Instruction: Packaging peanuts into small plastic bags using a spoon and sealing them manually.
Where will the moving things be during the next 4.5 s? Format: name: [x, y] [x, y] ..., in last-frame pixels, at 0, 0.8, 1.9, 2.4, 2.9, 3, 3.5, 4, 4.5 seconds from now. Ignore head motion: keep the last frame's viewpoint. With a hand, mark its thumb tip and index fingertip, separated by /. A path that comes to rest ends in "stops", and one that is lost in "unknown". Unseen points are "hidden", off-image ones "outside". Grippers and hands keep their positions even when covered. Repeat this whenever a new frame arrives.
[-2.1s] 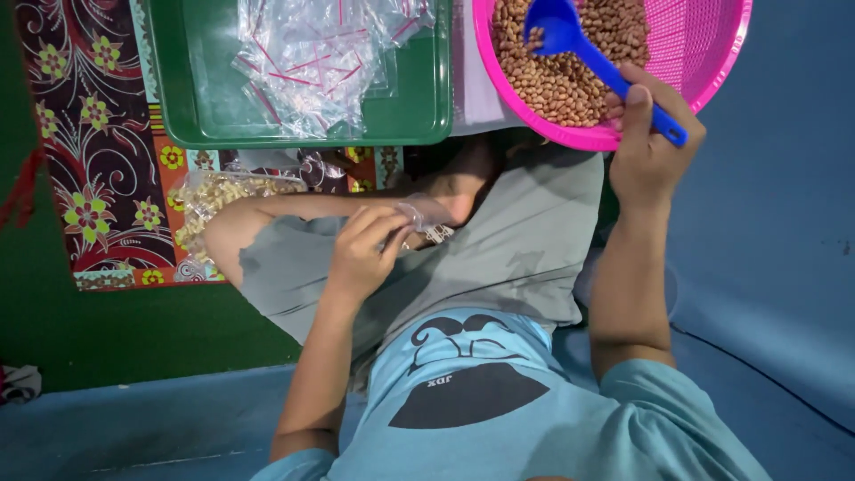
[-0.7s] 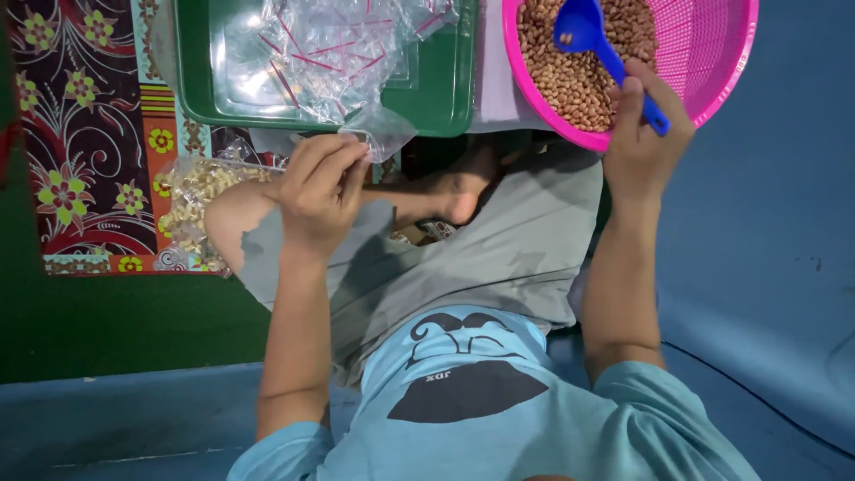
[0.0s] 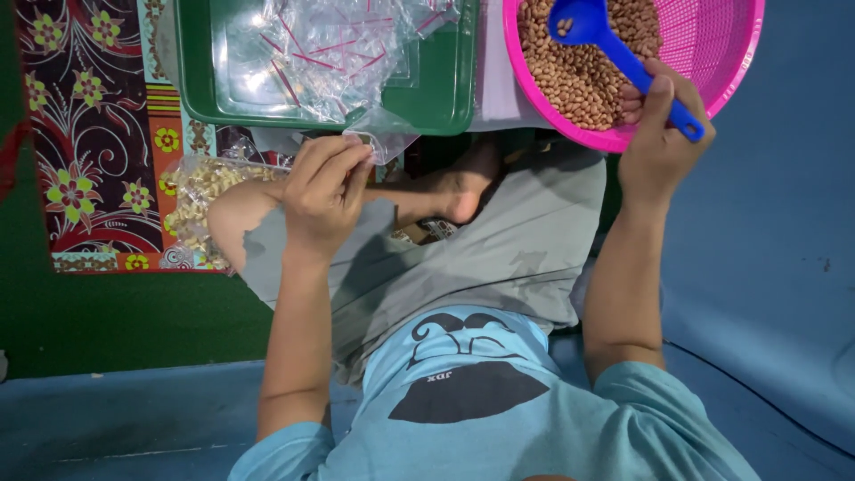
blue plastic spoon: [621, 57] [423, 124] [467, 206] [472, 213] [551, 170] [675, 134] [498, 130] [505, 235] [498, 238]
small clear zip bag: [382, 136] [367, 115] [415, 217] [429, 213] hidden hidden hidden hidden hidden
left hand: [370, 157]/[368, 148] [372, 119]/[349, 108] [413, 223]/[411, 209] [425, 216]/[427, 212] [415, 213]/[409, 195] [412, 224]/[411, 210] [413, 238]/[410, 229] [360, 105]/[351, 88] [359, 78]/[360, 77]
right hand: [663, 76]/[650, 62] [459, 187]/[456, 164] [428, 222]/[427, 213] [431, 220]/[435, 214] [651, 117]/[643, 118] [850, 161]/[843, 125] [457, 136]/[454, 80] [454, 240]/[453, 227] [440, 245]/[439, 228]

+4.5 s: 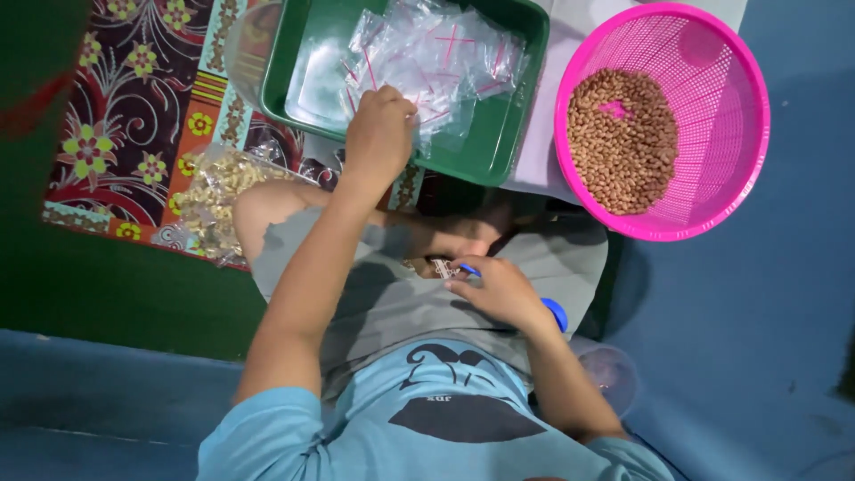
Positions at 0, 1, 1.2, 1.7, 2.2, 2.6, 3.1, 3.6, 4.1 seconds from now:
blue plastic spoon: [508, 290] [493, 282] [486, 276] [456, 271] [441, 247] [479, 247] [481, 252] [495, 275] [505, 288]
small clear zip bag: [401, 114] [454, 257] [439, 251] [398, 245] [384, 257] [418, 251] [423, 222] [442, 260] [433, 253]
left hand: [412, 120]/[412, 119] [454, 255]/[448, 249] [441, 244]/[434, 240] [399, 262]/[381, 268] [386, 259]/[378, 233] [410, 250]/[410, 249] [443, 259]/[431, 253] [432, 255]/[431, 255] [425, 256]/[418, 260]
right hand: [453, 287]/[453, 269] [447, 271]/[447, 249] [446, 262]/[444, 249] [416, 249]/[412, 244] [396, 250]/[399, 246] [422, 247]/[440, 236] [432, 256]/[438, 246] [445, 258]/[453, 259] [495, 251]/[480, 248]

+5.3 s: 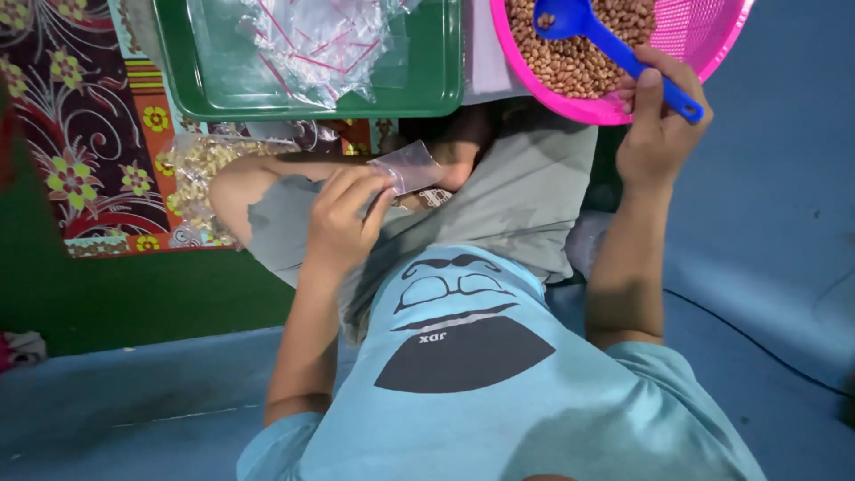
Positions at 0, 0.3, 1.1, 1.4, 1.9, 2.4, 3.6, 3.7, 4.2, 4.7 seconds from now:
blue plastic spoon: [612, 48] [627, 51] [448, 103] [535, 137] [504, 183] [489, 181] outside [518, 51] [564, 185] [523, 173]
small clear zip bag: [406, 168] [401, 132] [381, 78] [389, 111] [449, 184] [432, 190] hidden hidden hidden hidden
left hand: [391, 192]/[390, 180] [386, 154]/[379, 140] [391, 84]/[371, 75] [394, 89]/[385, 90] [461, 199]/[434, 188] [427, 197]/[428, 176] [438, 234]/[439, 218] [428, 233]/[429, 217] [369, 102]/[357, 75] [334, 93]/[335, 91]
right hand: [649, 70]/[643, 54] [677, 85]/[667, 61] [484, 168]/[479, 149] [605, 203]/[554, 160] [459, 197]/[465, 152] [444, 189]/[445, 182] outside [459, 77]/[465, 33] [515, 188]/[509, 173] [495, 197]/[488, 182]

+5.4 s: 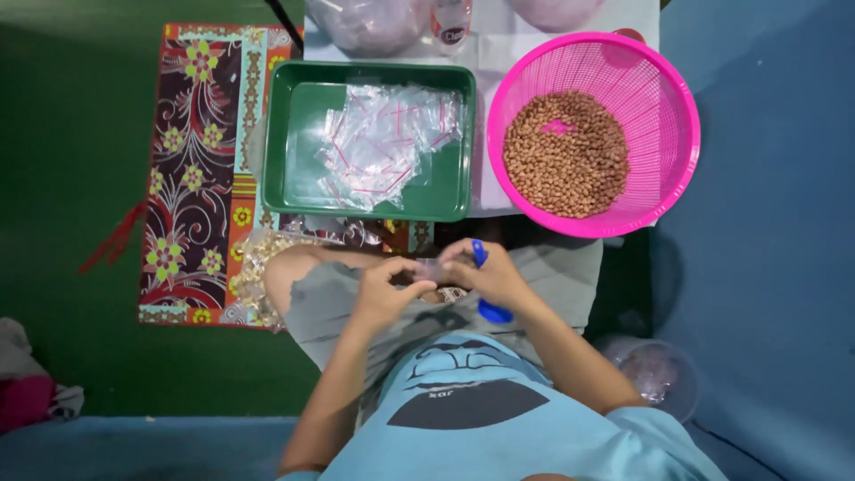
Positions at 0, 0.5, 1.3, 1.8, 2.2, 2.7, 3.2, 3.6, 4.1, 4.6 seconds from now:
blue plastic spoon: [486, 283] [482, 290] [493, 292] [516, 291] [606, 158] [561, 178] [559, 192] [439, 209] [531, 264] [475, 281]
small clear zip bag: [429, 271] [435, 270] [438, 293] [435, 295] [412, 264] [409, 239] [388, 219] [392, 197] [402, 209] [432, 287]
left hand: [435, 288]/[422, 270] [432, 275]/[427, 272] [428, 296]/[429, 287] [420, 294]/[422, 292] [395, 269]/[394, 262] [397, 268]/[392, 254] [385, 229]/[384, 222] [396, 201]/[377, 185] [400, 221]/[394, 216] [420, 292]/[422, 284]
right hand: [443, 275]/[443, 252] [449, 271]/[458, 258] [444, 294]/[457, 291] [502, 258]/[494, 262] [620, 177]/[618, 154] [585, 196]/[580, 180] [610, 212]/[592, 195] [469, 248]/[463, 227] [569, 291]/[540, 273] [440, 291]/[442, 287]

